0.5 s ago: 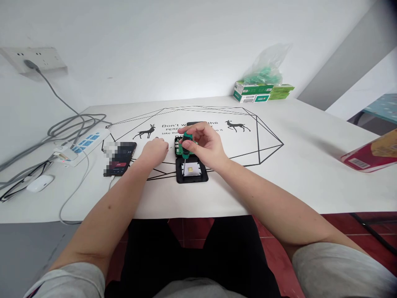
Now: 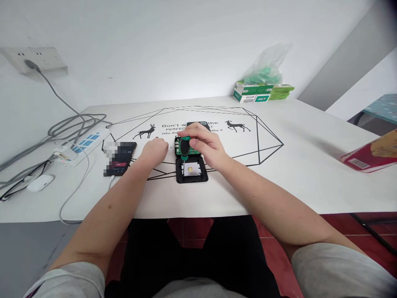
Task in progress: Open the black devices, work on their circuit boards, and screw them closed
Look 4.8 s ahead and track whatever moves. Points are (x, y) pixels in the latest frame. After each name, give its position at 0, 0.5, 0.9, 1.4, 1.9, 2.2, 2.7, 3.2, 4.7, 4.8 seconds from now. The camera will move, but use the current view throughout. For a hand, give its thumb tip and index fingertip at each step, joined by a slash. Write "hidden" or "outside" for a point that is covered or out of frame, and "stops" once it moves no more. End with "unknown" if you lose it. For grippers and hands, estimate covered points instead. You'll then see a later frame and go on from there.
green and black screwdriver: (185, 151) (187, 151) (184, 152) (180, 150) (198, 127) (197, 129) (198, 128) (195, 136) (205, 140) (204, 142)
left hand: (165, 148)/(165, 153) (167, 148)/(166, 152) (174, 146)/(172, 147) (177, 151)/(180, 151) (180, 152)/(180, 154) (183, 154)/(184, 155) (187, 157)/(187, 158) (193, 163)/(191, 166) (178, 154)/(176, 150) (180, 159)/(173, 154)
right hand: (189, 141)/(177, 138) (183, 145)/(187, 136) (186, 146)/(183, 138) (178, 153)/(175, 138) (195, 131)/(203, 109) (193, 133)/(199, 112) (194, 130)/(197, 111) (193, 137)/(191, 123) (193, 134)/(205, 130) (191, 135)/(204, 131)

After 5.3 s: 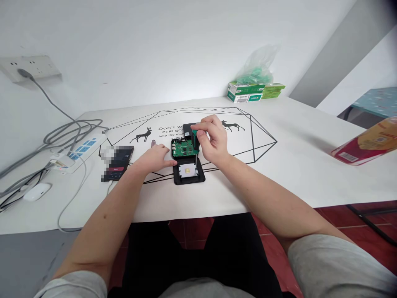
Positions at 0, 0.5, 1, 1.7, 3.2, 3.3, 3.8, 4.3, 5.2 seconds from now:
left hand: (177, 163)/(166, 160) (178, 162)/(167, 161) (178, 161)/(168, 161) (178, 161)/(168, 161) (180, 161)/(169, 162) (179, 161)/(169, 162) (179, 161)/(169, 162) (178, 161)/(169, 161) (189, 178)/(185, 174)
right hand: (199, 132)/(191, 130) (187, 135)/(201, 132) (202, 133)/(190, 130) (187, 134)/(200, 131) (197, 133)/(189, 135) (198, 132)/(188, 134) (188, 136)/(199, 133) (195, 134)/(186, 136) (193, 140)/(198, 135)

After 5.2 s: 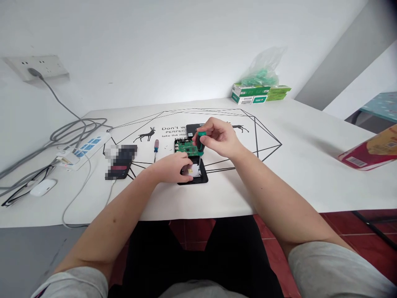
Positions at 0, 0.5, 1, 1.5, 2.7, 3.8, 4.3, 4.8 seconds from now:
green and black screwdriver: (201, 145) (200, 137) (214, 134) hidden (215, 137) stops
black device cover with white label: (193, 171) (192, 172) (183, 150) (182, 141) (187, 148) stops
left hand: (191, 178)/(187, 174) (191, 178)/(187, 174) (185, 147)/(185, 145) (184, 143)/(178, 137) (179, 158)/(177, 146) (179, 154)/(179, 146) (179, 155)/(177, 147) (169, 147)/(173, 145)
right hand: (196, 140)/(201, 135) (195, 132)/(199, 127) (208, 136)/(210, 136) (189, 148)/(185, 138) (194, 159)/(186, 139) (193, 153)/(189, 139) stops

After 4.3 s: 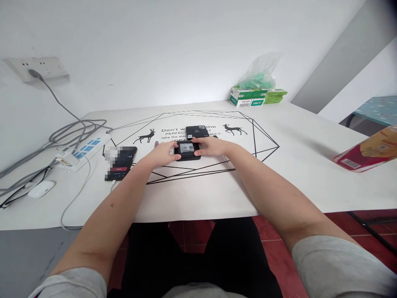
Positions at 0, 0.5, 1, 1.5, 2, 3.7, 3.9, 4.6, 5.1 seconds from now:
left hand: (179, 156)/(177, 149) (170, 148)/(174, 147) (170, 150)/(172, 154) (172, 150)/(172, 155) (178, 146)/(180, 150) (181, 155)/(177, 158) (183, 158)/(179, 160) (164, 148)/(169, 148) (165, 149)/(165, 152)
right hand: (193, 155)/(190, 141) (194, 155)/(189, 141) (196, 163)/(189, 147) (196, 163)/(189, 148) (195, 164)/(188, 148) (193, 168)/(186, 145) stops

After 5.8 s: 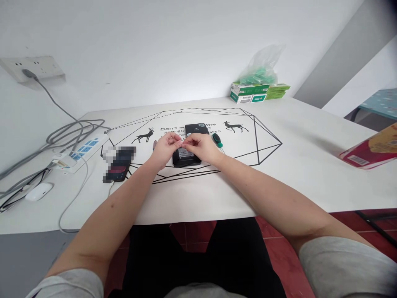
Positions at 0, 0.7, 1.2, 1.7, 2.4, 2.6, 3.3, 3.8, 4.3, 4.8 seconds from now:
green and black screwdriver: (218, 142) (218, 142) (218, 142) (216, 137) (206, 124) (204, 125) (200, 129) (204, 128) (204, 130) (204, 132)
black device body with green circuit board: (187, 160) (187, 160) (187, 160) (188, 159) (194, 164) stops
left hand: (182, 142)/(179, 141) (174, 148)/(176, 148) (174, 148)/(176, 149) (187, 168)/(182, 146) (191, 176)/(187, 149) (189, 176)/(186, 149) (188, 177)/(182, 145) (187, 177)/(182, 146) unknown
right hand: (181, 146)/(184, 147) (195, 148)/(194, 149) (196, 147)/(195, 149) (211, 140)/(214, 134) (201, 127)/(205, 105) (199, 130)/(199, 108) (194, 136)/(194, 115) (200, 123)/(200, 113) (200, 124)/(199, 117) (209, 118)/(199, 116)

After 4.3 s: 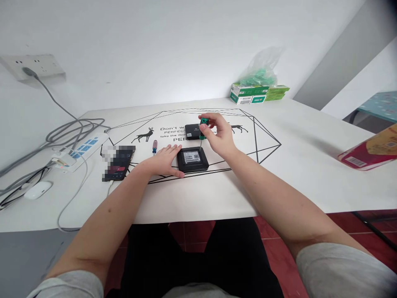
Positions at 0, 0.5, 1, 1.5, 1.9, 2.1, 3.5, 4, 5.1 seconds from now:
green and black screwdriver: (203, 130) (203, 132) (203, 130) (201, 132) (202, 131) (201, 131) (194, 135) (186, 141) (184, 144)
right hand: (199, 124)/(199, 117) (208, 118)/(198, 117) (198, 125)/(204, 119) (204, 121)/(198, 117) (195, 127)/(198, 119) (200, 124)/(198, 117) (196, 130)/(198, 118) (186, 139)/(185, 128) (188, 137)/(179, 130)

